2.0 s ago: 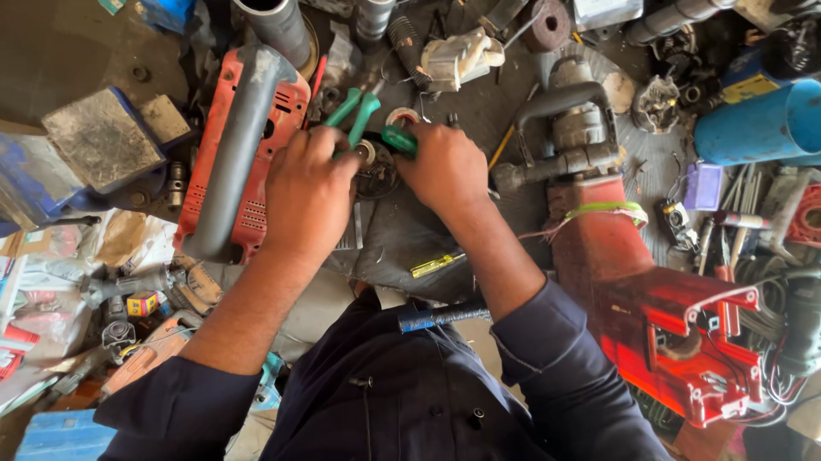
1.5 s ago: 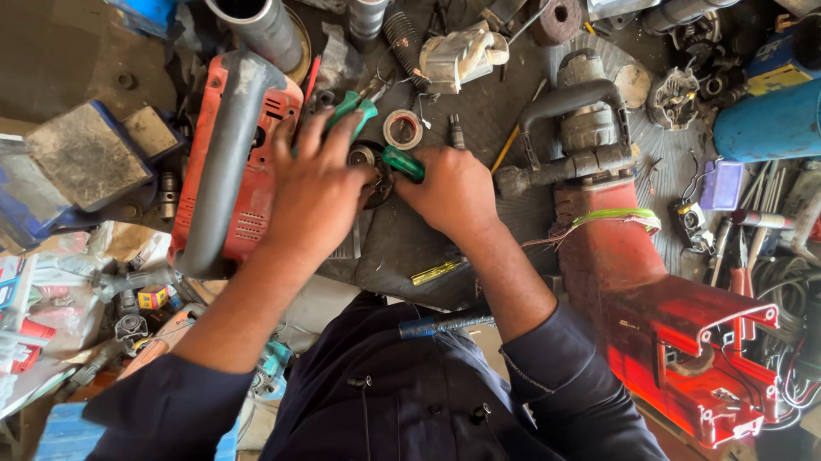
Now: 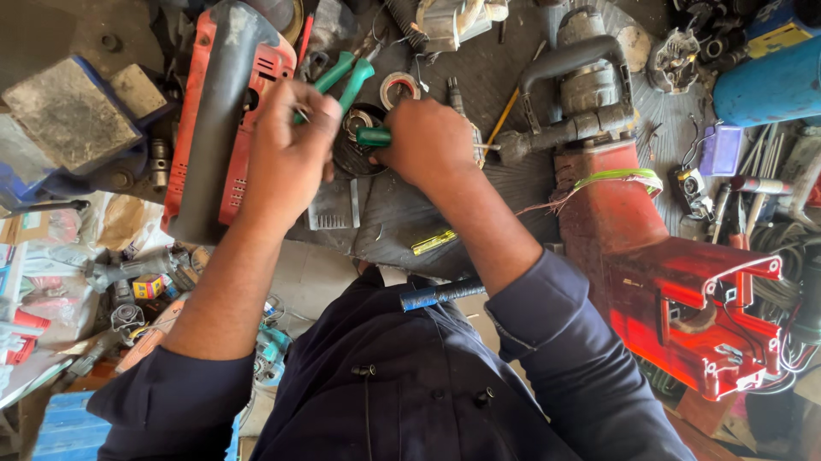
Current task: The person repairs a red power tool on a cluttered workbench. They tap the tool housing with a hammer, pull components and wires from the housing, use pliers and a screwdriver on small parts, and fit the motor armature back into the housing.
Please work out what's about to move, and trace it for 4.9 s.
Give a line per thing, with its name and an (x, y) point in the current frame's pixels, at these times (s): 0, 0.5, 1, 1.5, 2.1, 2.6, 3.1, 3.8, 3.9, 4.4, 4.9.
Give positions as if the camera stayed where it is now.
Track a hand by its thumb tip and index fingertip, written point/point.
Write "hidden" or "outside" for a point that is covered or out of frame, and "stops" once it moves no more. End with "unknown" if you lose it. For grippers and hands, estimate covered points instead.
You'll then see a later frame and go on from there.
green-handled screwdriver: (373, 136) (369, 137) (380, 119) (577, 332) (582, 398) (568, 401) (582, 406) (560, 361) (555, 358) (547, 355) (557, 364)
left hand: (347, 82)/(335, 95) (331, 106)/(348, 113) (362, 154)/(356, 143) (383, 143)/(374, 149) (401, 157)/(397, 161) (414, 170)/(404, 170) (391, 161)/(385, 151) (385, 150)/(381, 138) (383, 153)/(378, 140) (391, 145)/(393, 152) (403, 151)/(393, 159)
right hand: (367, 156)/(391, 130) (382, 138)/(396, 118) (370, 129)/(393, 116) (522, 327)/(527, 321) (540, 387)/(543, 383) (539, 398)/(539, 390) (559, 402)/(557, 394) (521, 360)/(521, 354) (517, 359)/(517, 353) (510, 353)/(511, 346) (521, 362)/(522, 355)

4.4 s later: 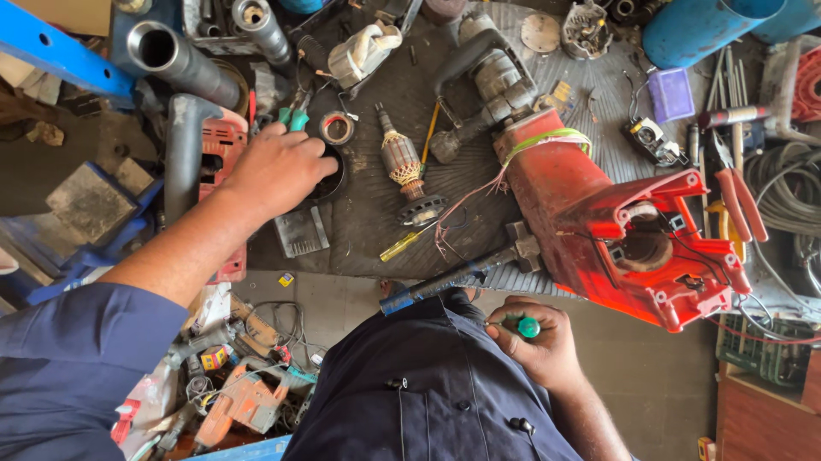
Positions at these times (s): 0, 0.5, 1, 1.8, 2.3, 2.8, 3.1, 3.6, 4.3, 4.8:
green-handled screwdriver: (527, 328) (540, 335) (543, 359) (623, 384) (770, 316) (752, 276) (743, 275) (740, 274) (800, 284) (793, 325)
left hand: (322, 165)/(329, 171) (329, 166)/(326, 175) (331, 174)/(331, 174) (476, 330)/(478, 325) (782, 324)/(769, 315) (683, 216)/(681, 215) (676, 220)/(675, 218) (673, 219)/(673, 217) (733, 324)/(737, 307) (760, 342)/(757, 317)
right hand: (489, 333)/(491, 327) (502, 339)/(504, 333) (513, 362)/(513, 356) (595, 380)/(595, 374) (752, 315)/(757, 314) (754, 286)/(758, 275) (743, 285)/(747, 274) (741, 287)/(744, 272) (782, 292)/(787, 286) (758, 335)/(750, 331)

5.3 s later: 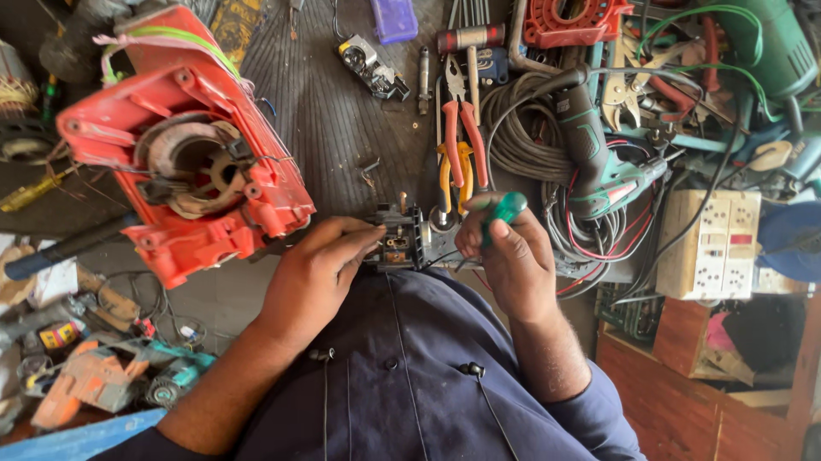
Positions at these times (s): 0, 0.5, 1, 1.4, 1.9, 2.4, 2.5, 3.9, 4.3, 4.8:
green-handled screwdriver: (505, 211) (515, 204) (520, 211) (517, 216) (517, 216) (502, 210) (482, 199) (364, 292) (403, 288) (402, 288)
motor armature with brush holder assembly: (396, 238) (395, 238) (398, 236) (397, 234) (400, 236) (401, 233) (402, 234) (390, 233) (398, 232) (415, 240)
left hand: (367, 254)/(381, 228) (382, 255)/(379, 242) (387, 259)/(388, 246) (395, 253)/(387, 244) (388, 251)/(378, 231) (392, 251)/(383, 241) (391, 249)/(386, 234) (390, 292)/(359, 281) (425, 296)/(418, 252) (424, 302)/(405, 266)
right hand: (501, 226)/(472, 206) (510, 218)/(481, 187) (516, 224)/(486, 195) (513, 230)/(483, 198) (511, 232)/(482, 197) (495, 238)/(459, 180) (475, 235)/(442, 172) (394, 252)/(394, 237) (394, 254)/(393, 234) (393, 272)/(393, 232)

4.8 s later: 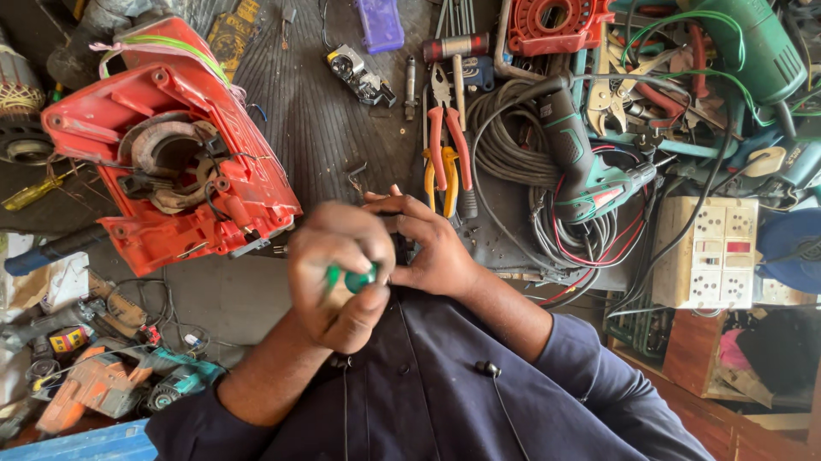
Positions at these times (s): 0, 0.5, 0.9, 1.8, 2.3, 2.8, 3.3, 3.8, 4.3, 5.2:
green-handled screwdriver: (355, 278) (330, 256) (314, 248) (326, 252) (332, 255) (343, 255) (316, 271) hidden hidden hidden
motor armature with brush holder assembly: (400, 243) (398, 245) (397, 245) (394, 254) (385, 250) (378, 241) (381, 244) (397, 247) (393, 247) (388, 235)
left hand: (374, 292)/(362, 258) (347, 266)/(350, 254) (328, 249)/(350, 258) (322, 264)/(320, 278) (318, 246)/(331, 251) (310, 267)/(330, 260) (339, 276)/(358, 275) (350, 273)/(354, 283) (349, 260)/(355, 277) (365, 256)/(373, 231)

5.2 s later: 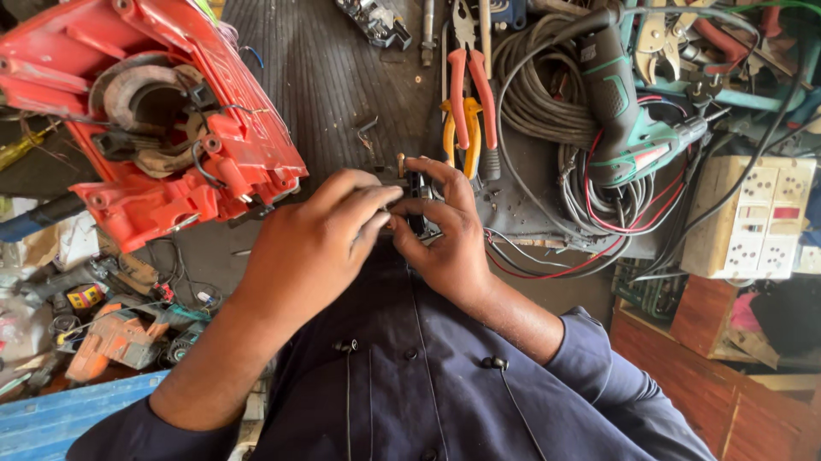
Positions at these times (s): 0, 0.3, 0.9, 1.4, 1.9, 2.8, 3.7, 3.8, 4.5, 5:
green-handled screwdriver: hidden hidden hidden (315, 292) hidden hidden (349, 218) (350, 217) hidden hidden
motor armature with brush holder assembly: (408, 199) (402, 201) (387, 204) (385, 208) (388, 206) (390, 205) (400, 199) (400, 198) (404, 197) (414, 204)
left hand: (384, 223)/(393, 194) (365, 227)/(372, 215) (364, 250)/(367, 222) (363, 218)/(360, 249) (364, 242)/(366, 230) (363, 240)/(366, 224) (381, 214)/(374, 208) (379, 214)/(373, 207) (381, 213)/(375, 203) (390, 230)/(394, 208)
right hand: (397, 228)/(396, 209) (393, 230)/(393, 215) (390, 231)/(391, 216) (390, 234)/(391, 220) (391, 233)/(391, 218) (391, 232)/(393, 216) (396, 228)/(407, 223) stops

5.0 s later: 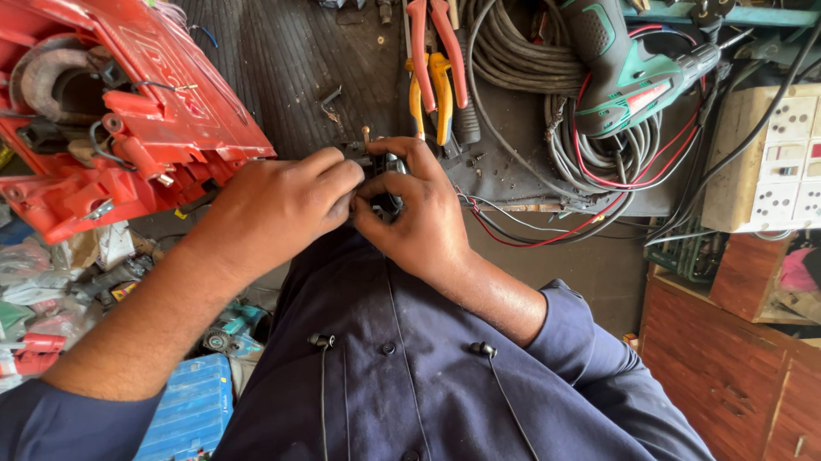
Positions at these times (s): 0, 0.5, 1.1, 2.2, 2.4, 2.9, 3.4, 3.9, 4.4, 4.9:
green-handled screwdriver: hidden hidden (214, 233) (244, 202) (249, 209) (264, 217) (292, 221) hidden hidden hidden
motor armature with brush holder assembly: (372, 172) (366, 180) (337, 180) (345, 170) (344, 172) (343, 169) (347, 168) (354, 169) stops
left hand: (348, 202)/(347, 177) (321, 219)/(340, 207) (246, 242)/(238, 211) (281, 201)/(225, 167) (284, 209)/(230, 178) (297, 215)/(257, 186) (337, 289)/(338, 238) (280, 229)/(282, 240) (265, 214)/(268, 235) (266, 199)/(287, 205)
right hand: (361, 208)/(367, 196) (364, 215)/(366, 199) (336, 218)/(347, 184) (333, 213)/(342, 187) (333, 211)/(347, 188) (340, 195)/(354, 192) (343, 202)/(353, 198) (342, 209)/(358, 203) stops

